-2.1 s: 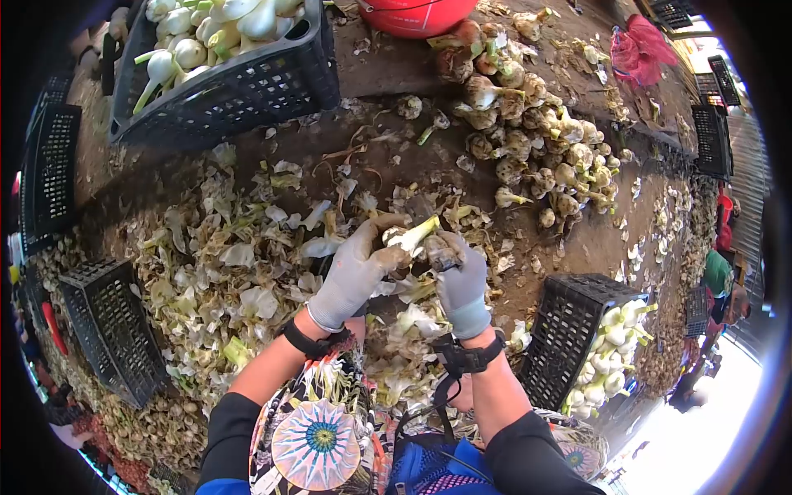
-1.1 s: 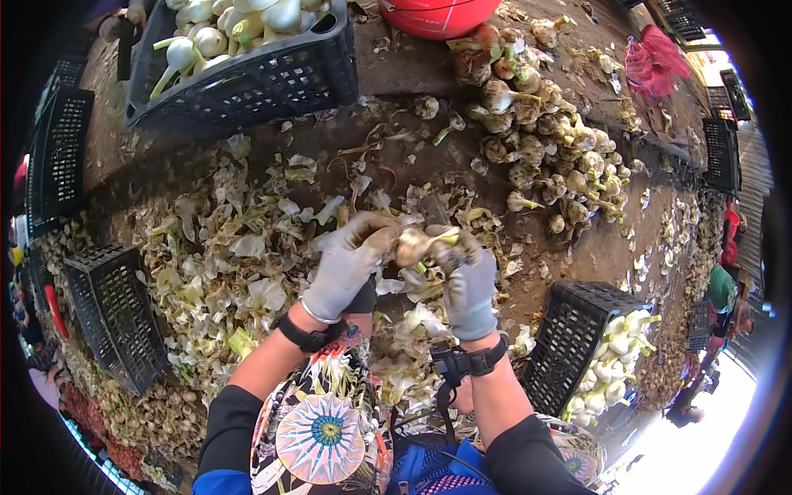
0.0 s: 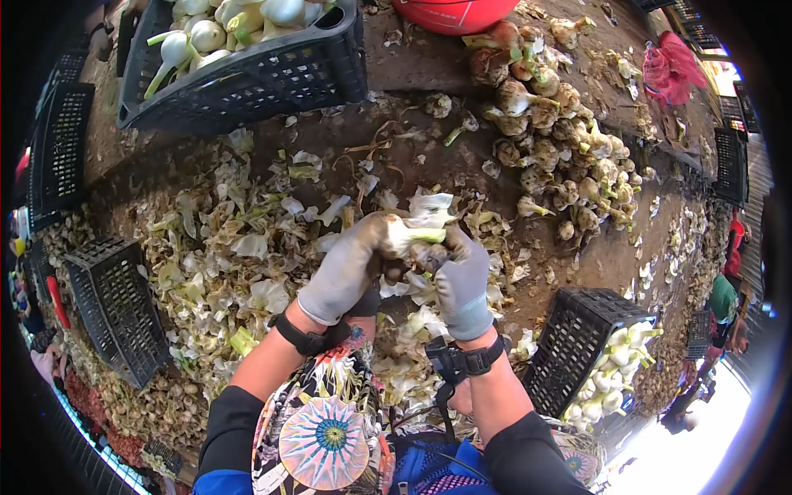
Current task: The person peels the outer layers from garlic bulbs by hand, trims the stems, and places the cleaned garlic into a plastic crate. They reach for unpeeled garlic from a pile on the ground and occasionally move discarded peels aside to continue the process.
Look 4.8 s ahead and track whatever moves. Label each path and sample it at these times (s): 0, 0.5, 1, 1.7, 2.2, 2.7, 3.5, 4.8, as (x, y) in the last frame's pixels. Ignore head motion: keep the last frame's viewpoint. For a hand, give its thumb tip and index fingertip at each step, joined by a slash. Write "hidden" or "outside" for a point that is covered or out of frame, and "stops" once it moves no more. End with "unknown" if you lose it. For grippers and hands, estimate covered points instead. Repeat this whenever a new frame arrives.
garlic bulb with short green stem: (401, 235) (401, 257) (432, 232) (449, 239) (435, 286) (431, 244) (443, 242) hidden
left hand: (379, 222)/(399, 220) (388, 233)/(412, 247) (363, 238)/(372, 230) (401, 266)/(407, 270) (414, 277)/(420, 264) (402, 264)/(395, 267) (380, 257)/(373, 261) (351, 232)/(354, 223)
right hand: (432, 258)/(421, 229) (429, 253)/(428, 224) (453, 245)/(455, 227) (478, 226)/(459, 216) (457, 254)/(434, 251) (456, 246)/(460, 239) (478, 228)/(455, 221) (458, 135)/(448, 104)

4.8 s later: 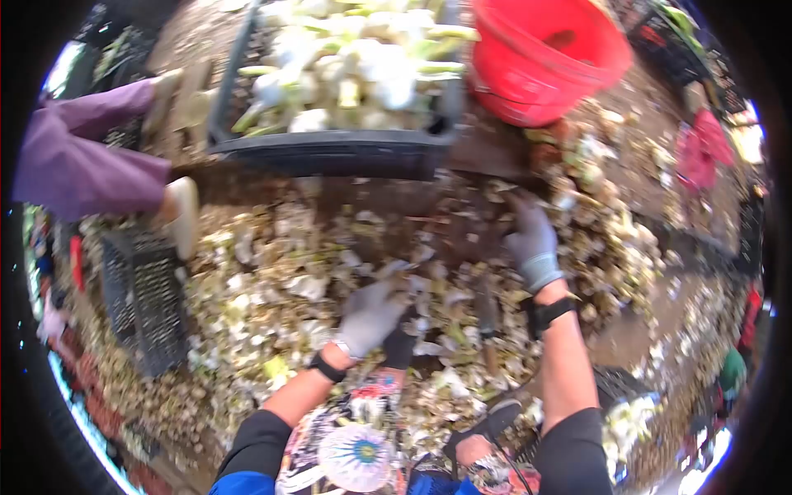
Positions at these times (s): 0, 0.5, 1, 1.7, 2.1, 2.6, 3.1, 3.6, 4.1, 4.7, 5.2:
small round garlic bulb: hidden (437, 280) (440, 295) (412, 310) (420, 328) (454, 301) (436, 308) (461, 311) (473, 316) (455, 315) hidden
left hand: (406, 297)/(409, 289) (444, 296)/(436, 255) (436, 313)/(430, 272) (397, 289)/(425, 287) (421, 307)/(436, 319) (403, 294)/(396, 280) (421, 311)/(430, 286) (408, 329)/(420, 314) (406, 320)/(437, 318) (432, 329)/(430, 340) (414, 313)/(412, 307)
right hand: (510, 226)/(507, 197) (448, 269)/(438, 260) (460, 298)/(452, 294) (435, 318)/(430, 298) (450, 311)/(443, 287) (493, 305)/(476, 299) (452, 330)/(443, 309) (488, 309)/(482, 299) (489, 319)/(475, 304) (478, 316)/(476, 310) (511, 226)/(505, 204)

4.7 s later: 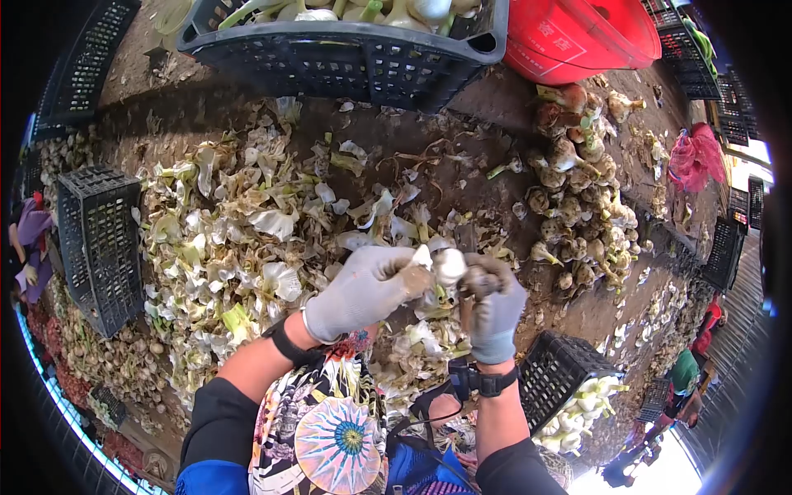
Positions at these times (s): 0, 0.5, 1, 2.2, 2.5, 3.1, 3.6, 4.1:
small garlic bulb with thin green stem: (510, 166) (510, 166) (440, 213) (428, 241) (418, 273) (468, 248) (426, 255) (442, 262)
left hand: (432, 279)/(425, 292) (400, 259)/(397, 252) (440, 237)/(430, 191) (414, 231)/(433, 235) (412, 241)/(430, 266) (402, 266)/(395, 252) (411, 261)/(407, 253) (409, 266)/(402, 255)
right hand: (474, 269)/(471, 261) (510, 178)/(507, 154) (451, 210)/(446, 216) (447, 249)/(439, 226) (443, 263)/(435, 232) (475, 255)/(478, 242) (440, 287)/(432, 260) (461, 267)/(464, 250)

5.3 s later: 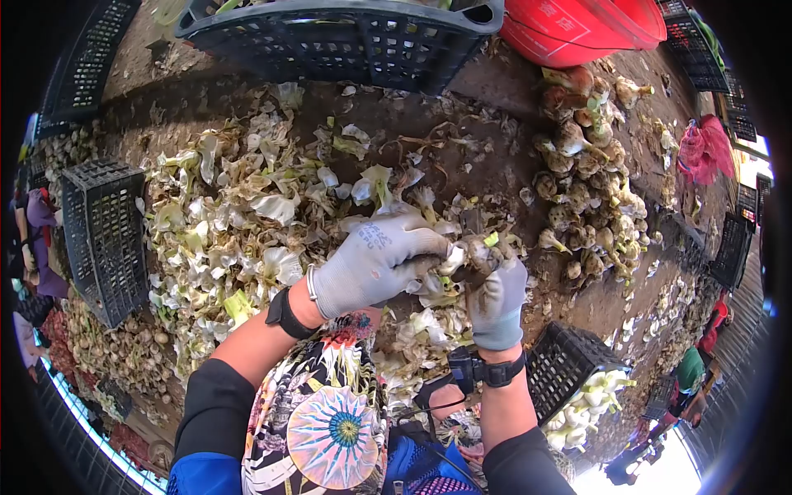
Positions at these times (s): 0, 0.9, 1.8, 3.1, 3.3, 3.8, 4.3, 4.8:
small garlic bulb with thin green stem: (457, 257) (415, 223) (400, 213) (526, 65) (548, 41) hidden hidden hidden
reddish garlic bulb with long stem: (559, 101) (559, 101) (559, 101) (559, 101) (559, 101) (559, 101) (499, 153) (435, 237)
left hand: (434, 258)/(436, 238) (409, 219)/(418, 210) (387, 191)/(410, 184) outside outside (472, 170)/(468, 176) (445, 176)/(433, 154) (453, 269)/(449, 216)
right hand: (470, 256)/(473, 240) (421, 242)/(414, 239) (412, 241)/(407, 235) (474, 41)/(468, 25) (553, 83)/(551, 54) (486, 195)/(478, 154) (548, 165)/(543, 138) (503, 244)/(501, 222)

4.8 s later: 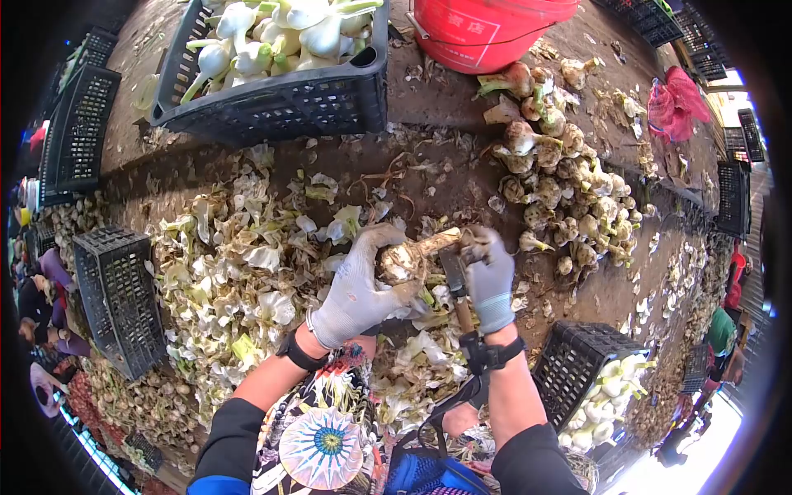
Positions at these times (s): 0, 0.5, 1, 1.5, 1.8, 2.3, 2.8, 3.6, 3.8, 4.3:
reddish garlic bulb with long stem: (402, 261) (385, 255) (386, 263) (375, 289) (383, 288) (462, 266) (439, 299) (617, 406) hidden hidden
left hand: (411, 286)/(396, 239) (401, 272)/(382, 233) (382, 261)/(385, 241) (364, 250)/(398, 288) (376, 254)/(405, 264) (335, 253)/(339, 246) (421, 302)/(420, 308) (420, 301)/(418, 262) (481, 360)/(503, 304) (449, 293)/(448, 289)
right hand: (468, 255)/(460, 234) (436, 266)/(434, 242) (430, 276)/(422, 258) (411, 288)/(397, 261) (421, 284)/(441, 243) (487, 269)/(472, 264) (474, 309)/(471, 290) (621, 410)/(625, 405) (542, 354)/(569, 320) (451, 272)/(416, 253)

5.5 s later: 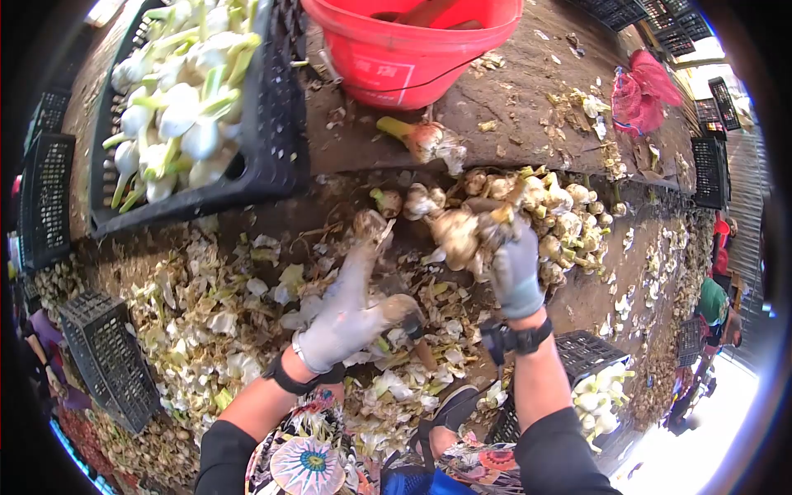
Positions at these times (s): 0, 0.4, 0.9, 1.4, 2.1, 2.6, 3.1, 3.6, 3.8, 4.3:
large garlic bulb with thick stem: (458, 235) (365, 310) (353, 329) (341, 384) (412, 313) (394, 353) (400, 374) (632, 399) (622, 390) hidden
left hand: (406, 301)/(378, 243) (373, 342)/(348, 287) (348, 349)/(341, 302) (327, 341)/(360, 367) (281, 352)/(289, 327) (366, 378)/(363, 361) (382, 396)/(375, 395) (365, 362)/(370, 355) (367, 354)/(370, 353) (339, 330)/(342, 329)
right hand: (489, 231)/(475, 208) (395, 303)/(393, 298) (392, 334)/(388, 325) (368, 354)/(341, 330) (439, 309)/(422, 304) (431, 337)/(402, 321) (431, 371)/(428, 358) (626, 413)/(638, 403) (628, 397)/(632, 392) (630, 369)/(637, 346)

